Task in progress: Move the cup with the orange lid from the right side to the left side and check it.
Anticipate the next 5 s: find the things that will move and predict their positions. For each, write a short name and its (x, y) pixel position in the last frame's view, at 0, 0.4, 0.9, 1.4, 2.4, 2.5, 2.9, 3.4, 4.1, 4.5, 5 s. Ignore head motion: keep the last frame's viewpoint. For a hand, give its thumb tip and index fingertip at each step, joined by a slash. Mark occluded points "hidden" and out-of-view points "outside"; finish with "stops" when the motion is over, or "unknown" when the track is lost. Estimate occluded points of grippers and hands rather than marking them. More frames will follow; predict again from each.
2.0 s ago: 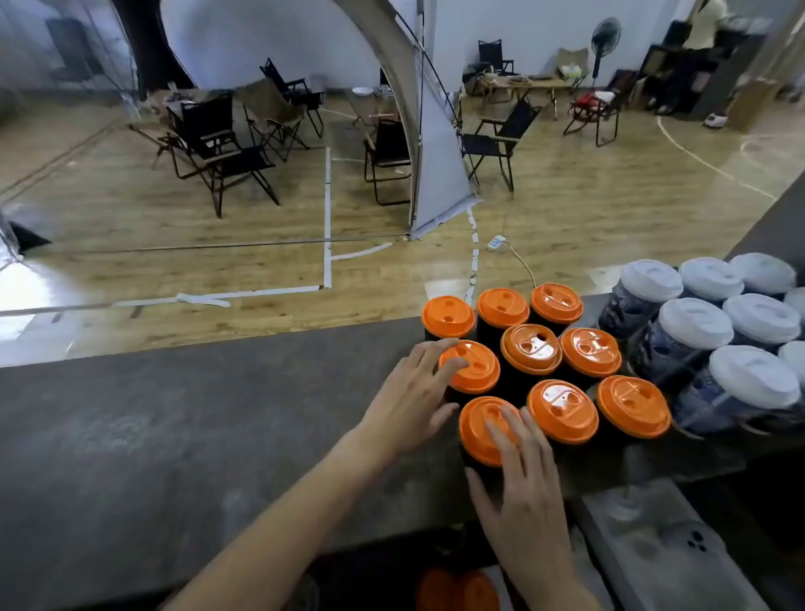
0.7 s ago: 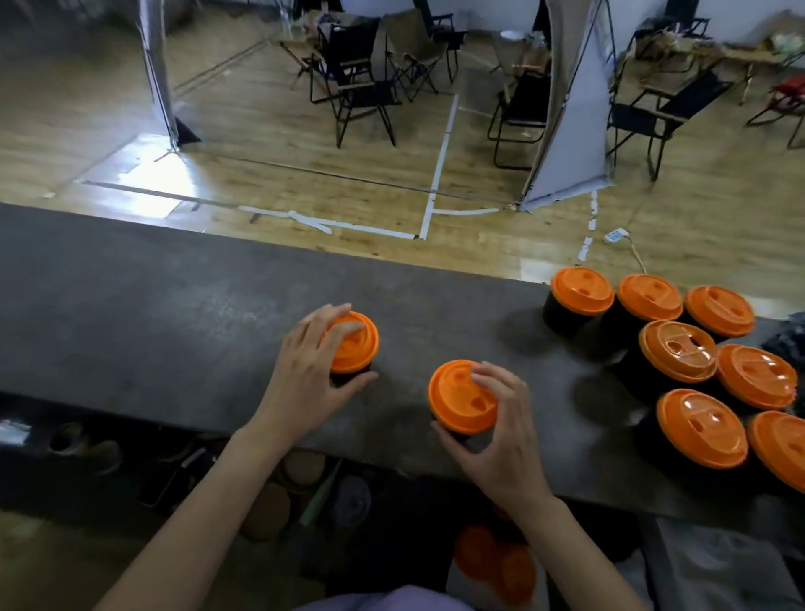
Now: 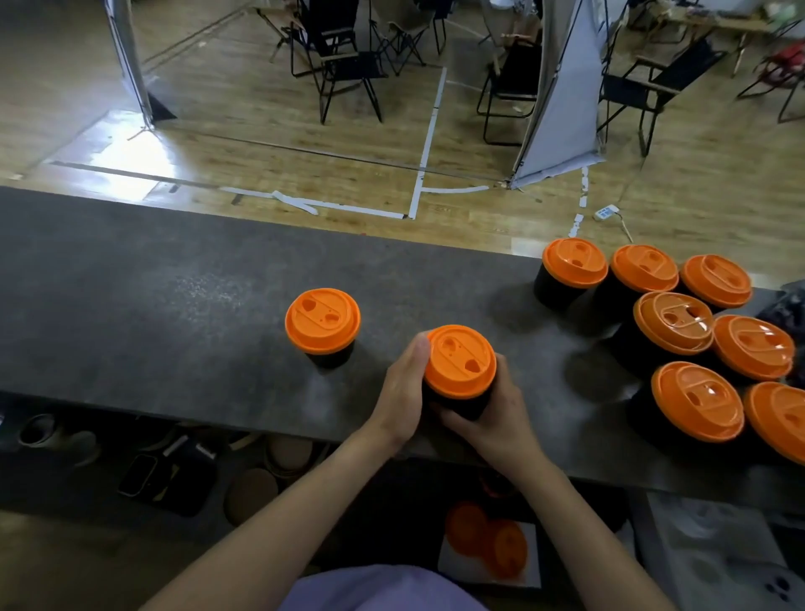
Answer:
left hand: (426, 336)/(452, 335) (422, 341)/(452, 351) (425, 330)/(453, 360) (431, 324)/(462, 344) (424, 320)/(460, 345) (423, 327)/(459, 355) (430, 321)/(465, 351) (430, 329)/(459, 357) (429, 320)/(460, 327) (431, 319)/(459, 333) (435, 316)/(460, 326)

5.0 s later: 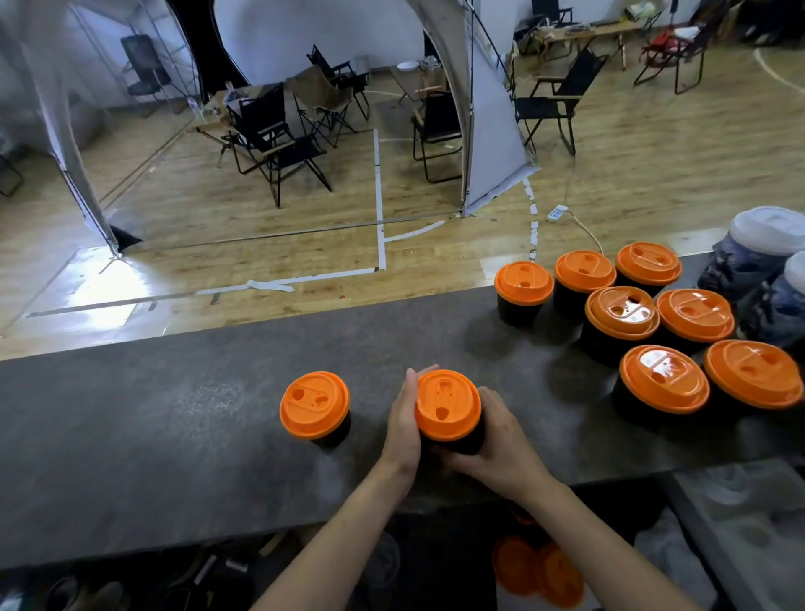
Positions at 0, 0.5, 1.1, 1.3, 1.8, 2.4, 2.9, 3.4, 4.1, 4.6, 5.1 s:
black cup with orange lid: (449, 411) (449, 411) (449, 411) (452, 408) (449, 406) (452, 411) (450, 408) (448, 410) (451, 414) (449, 404) (444, 359)
left hand: (413, 371)/(441, 371) (413, 374)/(434, 368) (410, 377)/(441, 376) (408, 372)/(443, 384) (408, 370)/(442, 390) (412, 375)/(442, 377) (411, 383)/(447, 396) (409, 376)/(446, 396) (413, 377)/(448, 381) (408, 375)/(445, 395) (420, 326)/(432, 322)
right hand: (434, 448)/(452, 397) (427, 450)/(451, 393) (430, 450)/(449, 394) (432, 447)/(452, 400) (433, 445)/(454, 397) (437, 449)/(452, 390) (429, 447)/(452, 390) (435, 450)/(450, 395) (439, 458)/(450, 394) (439, 446)/(449, 399) (458, 353)/(422, 379)

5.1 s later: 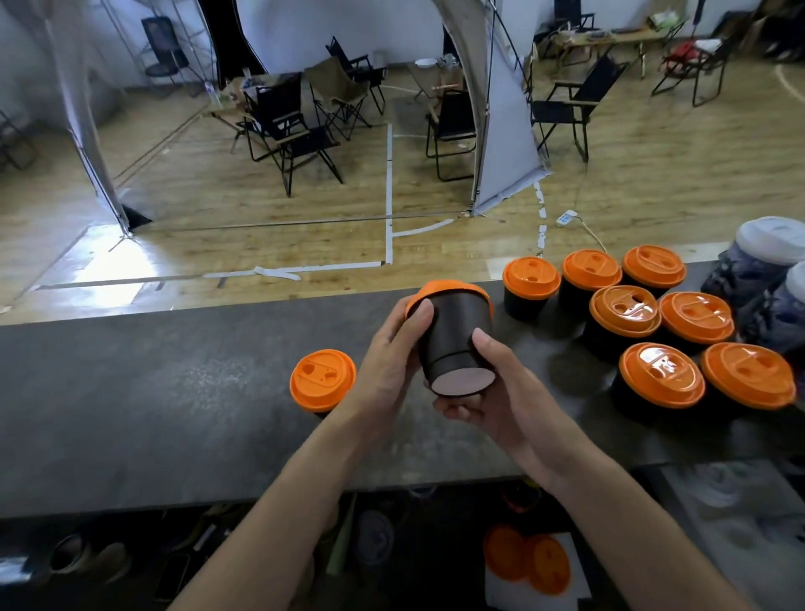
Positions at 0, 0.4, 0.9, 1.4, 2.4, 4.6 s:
black cup with orange lid: (453, 338) (462, 327) (444, 325) (469, 322) (514, 302) (297, 325)
left hand: (432, 305)/(442, 305) (443, 300)/(455, 296) (436, 287)/(466, 303) (434, 278)/(496, 320) (505, 271)/(522, 298) (193, 261)/(303, 282)
right hand: (468, 330)/(431, 356) (497, 316)/(422, 370) (505, 316)/(395, 393) (511, 315)/(404, 386) (560, 301)/(432, 368) (328, 311)/(312, 340)

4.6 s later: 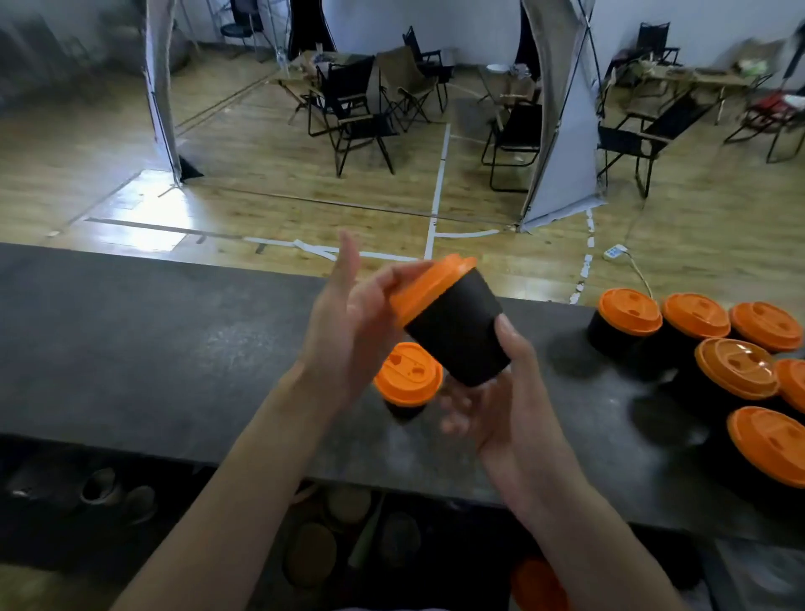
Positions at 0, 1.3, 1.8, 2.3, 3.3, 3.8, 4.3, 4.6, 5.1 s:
black cup with orange lid: (450, 319) (122, 297) (144, 260) (151, 265) stops
black cup with orange lid: (407, 380) (407, 380) (407, 380) (407, 380) (385, 377) (374, 379) stops
left hand: (352, 229)/(431, 272) (147, 276)/(127, 294) (158, 244)/(135, 254) (174, 337)/(136, 321) (360, 343)/(395, 356) (354, 338)/(391, 346) stops
right hand: (491, 311)/(443, 335) (175, 350)/(186, 316) (185, 344)/(183, 332) (311, 330)/(317, 311) (358, 409)/(400, 358) (353, 418)/(387, 370) (355, 415)/(391, 364) (355, 418)/(394, 363) (349, 410)/(397, 356)

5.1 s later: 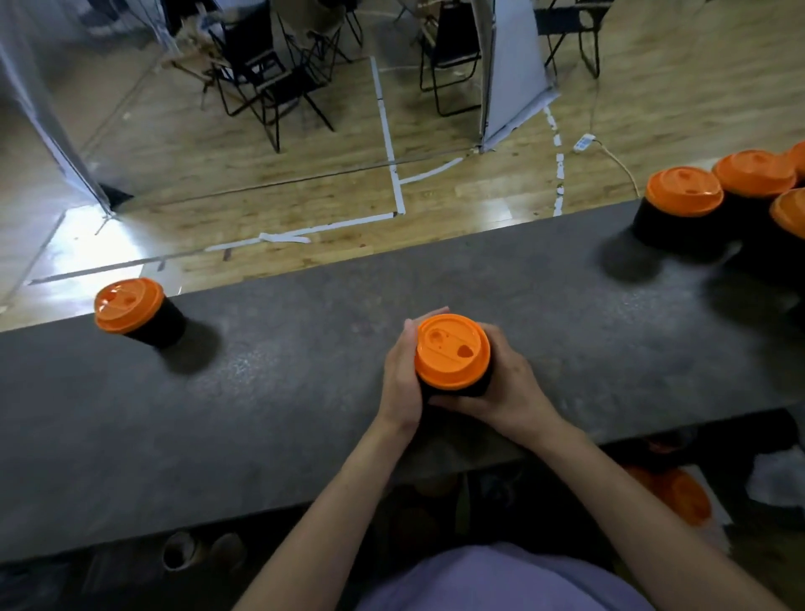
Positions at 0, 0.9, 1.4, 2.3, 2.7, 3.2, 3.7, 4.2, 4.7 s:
left hand: (408, 319)/(447, 316) (416, 314)/(452, 316) (400, 319)/(448, 324) (409, 318)/(447, 322) (407, 323)/(433, 316) (407, 324)/(439, 326) (405, 335)/(444, 346) (406, 325)/(437, 320) (404, 333)/(435, 325)
right hand: (431, 399)/(458, 323) (437, 399)/(456, 325) (435, 402)/(456, 331) (435, 402)/(450, 331) (434, 408)/(449, 337) (433, 404)/(453, 338) (433, 409)/(449, 338) stops

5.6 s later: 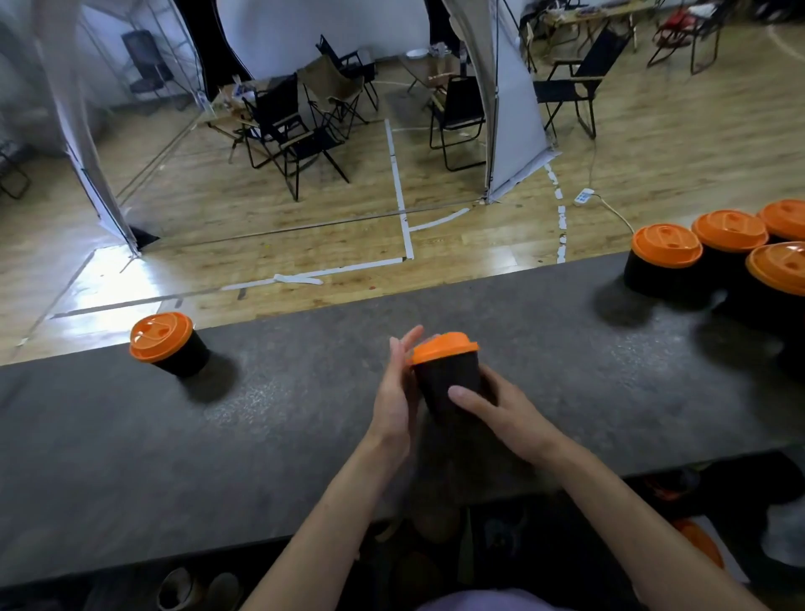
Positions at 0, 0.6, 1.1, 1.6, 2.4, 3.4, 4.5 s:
black cup with orange lid: (447, 375) (440, 351) (436, 338) (432, 332) (442, 337) (441, 334) (431, 321)
left hand: (404, 339)/(431, 338) (430, 334)/(447, 320) (431, 329)/(434, 304) (419, 302)/(433, 292) (432, 307)/(444, 311) (428, 314)/(452, 326) (405, 286)/(450, 297)
right hand: (445, 395)/(446, 375) (467, 331)/(392, 376) (473, 310)/(384, 376) (461, 316)/(395, 368) (487, 304)/(385, 373) (467, 304)/(380, 370) (469, 303)/(387, 350)

